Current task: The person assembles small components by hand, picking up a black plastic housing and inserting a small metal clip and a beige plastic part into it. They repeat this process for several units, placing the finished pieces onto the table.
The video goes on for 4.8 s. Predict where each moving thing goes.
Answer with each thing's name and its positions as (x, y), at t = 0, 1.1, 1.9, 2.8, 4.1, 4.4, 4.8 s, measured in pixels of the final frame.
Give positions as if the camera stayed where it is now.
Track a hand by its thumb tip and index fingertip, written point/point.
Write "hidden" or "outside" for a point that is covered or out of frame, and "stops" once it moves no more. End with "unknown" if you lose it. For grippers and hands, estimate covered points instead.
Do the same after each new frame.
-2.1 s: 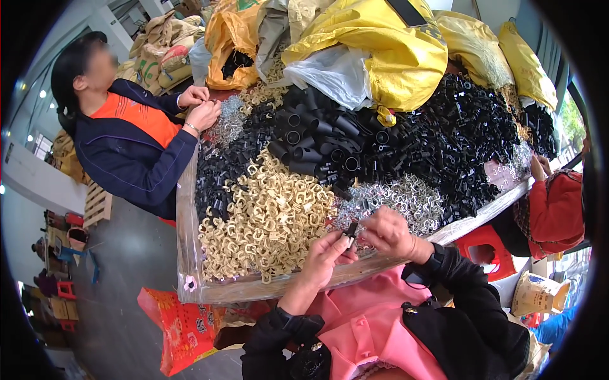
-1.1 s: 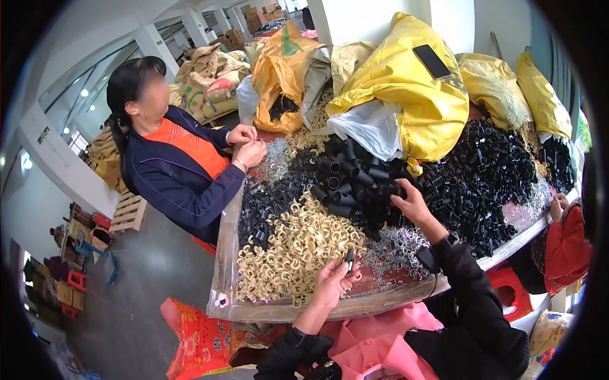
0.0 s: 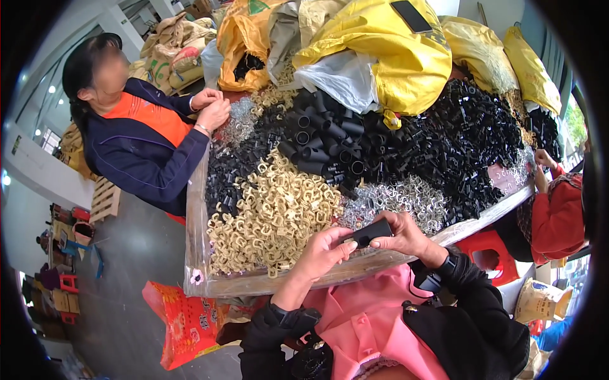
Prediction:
black cylindrical plastic housing: (372, 233) (373, 232) (377, 249) (378, 242) (397, 245) (450, 251) (448, 256)
left hand: (355, 245)/(356, 234) (359, 239)/(355, 227) (368, 253)/(353, 211) (369, 249)/(354, 217) (387, 252)/(370, 219) (371, 228)/(361, 205) (403, 223)/(404, 211)
right hand: (372, 244)/(373, 230) (370, 240)/(372, 236) (382, 276)/(352, 226) (384, 261)/(364, 227) (408, 257)/(389, 237) (452, 258)/(442, 249) (466, 245)/(437, 249)

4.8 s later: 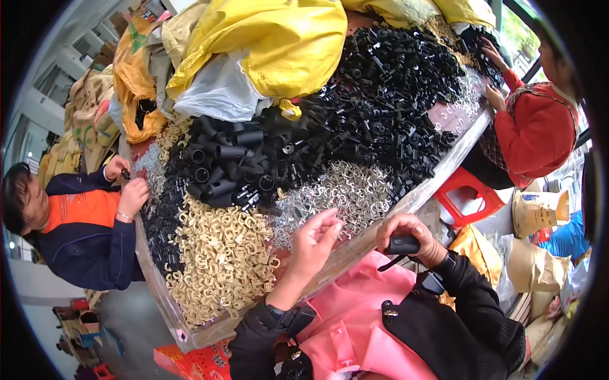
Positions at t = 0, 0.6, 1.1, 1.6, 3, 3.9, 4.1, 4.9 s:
left hand: (337, 225)/(335, 209) (347, 238)/(349, 225) (278, 231)/(274, 218) (334, 238)/(332, 223) (316, 281)/(318, 275) (292, 352)/(294, 349) (286, 350)/(288, 347) (268, 332)/(274, 327)
right hand: (421, 228)/(388, 239) (418, 240)/(418, 235) (408, 245)/(404, 239) (414, 252)/(413, 250) (404, 308)/(398, 309) (463, 313)/(460, 314) (460, 303)/(457, 304) (419, 237)/(419, 238)

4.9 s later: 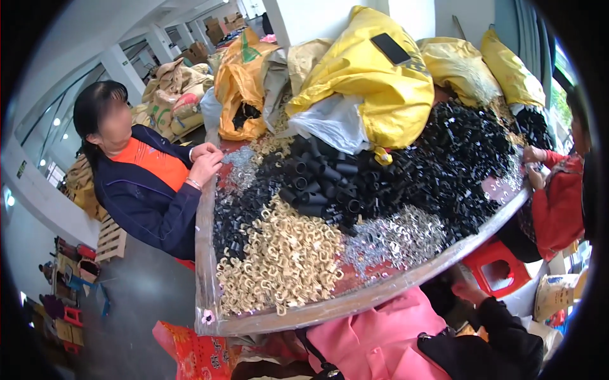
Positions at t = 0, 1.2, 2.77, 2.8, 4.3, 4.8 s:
left hand: (294, 345)/(299, 343) (361, 218)/(357, 199) (379, 271)/(376, 267) (380, 271)/(378, 267) (382, 275)/(381, 270) (391, 267)/(391, 262)
right hand: (453, 294)/(453, 295) (400, 257)/(398, 249) (381, 272)/(382, 270) (382, 273)/(383, 270) (392, 266)/(394, 261) (403, 251)/(403, 249)

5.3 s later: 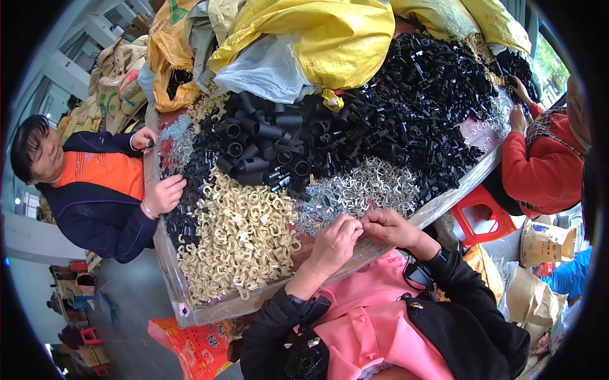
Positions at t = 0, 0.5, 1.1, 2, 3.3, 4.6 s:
small black plastic insert: hidden hidden (356, 202) (341, 228) (329, 241) (324, 242)
left hand: (360, 230)/(358, 227) (369, 208)/(364, 200) (349, 195)/(352, 190) (333, 234)/(340, 227) (319, 248)/(326, 242) (316, 250)/(323, 246)
right hand: (365, 229)/(363, 228) (377, 219)/(374, 226) (379, 210)/(379, 214) (350, 237)/(346, 231) (358, 259)/(355, 253) (371, 203)/(373, 201)

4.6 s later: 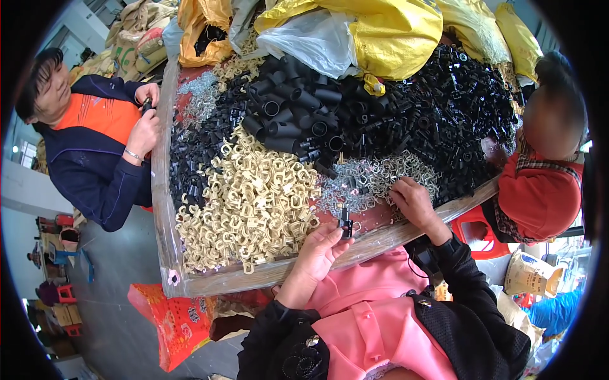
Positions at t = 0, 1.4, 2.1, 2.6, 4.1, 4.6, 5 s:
small black plastic insert: (344, 224) (345, 225) (338, 219) (352, 224) (343, 230) (301, 234) (344, 226)
left hand: (336, 230)/(342, 228) (335, 232)/(344, 224) (332, 226)/(339, 220) (342, 231)/(347, 224) (336, 241)/(339, 230) (301, 246)/(300, 234) (339, 240)/(340, 223)
right hand: (393, 194)/(395, 192) (361, 227)/(356, 227) (361, 236)/(363, 229) (364, 227)/(365, 229) (353, 244)/(354, 234) (317, 225)/(314, 216) (353, 224)/(349, 227)

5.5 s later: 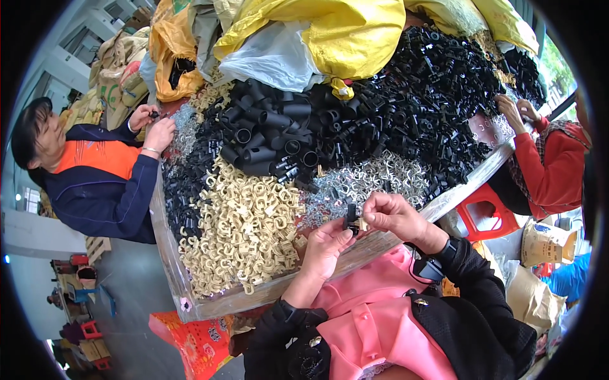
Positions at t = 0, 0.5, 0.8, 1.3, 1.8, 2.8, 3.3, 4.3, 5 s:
small black plastic insert: (351, 218) (355, 218) (358, 213) (339, 204) (341, 202) (356, 207) (361, 223) (330, 209) (342, 225)
beige plastic clip: (361, 224) (356, 228) (360, 224) (340, 214) (341, 212) hidden hidden hidden hidden
black cylindrical plastic housing: hidden hidden hidden hidden hidden hidden hidden (391, 130) (368, 224)
left hand: (348, 232)/(349, 219) (352, 231)/(354, 222) (353, 224)/(357, 218) (335, 215)/(341, 210) (336, 214)/(341, 209) (354, 219)/(355, 209) (351, 224)/(359, 220) (318, 218)/(323, 208) (343, 231)/(344, 218)
right hand: (370, 213)/(369, 218) (361, 223)/(362, 225) (373, 212)/(377, 211) (388, 187)/(392, 183) (386, 182)/(387, 178) (361, 226)/(359, 211) (359, 234)/(357, 218) (403, 131)/(388, 125) (369, 241)/(358, 216)

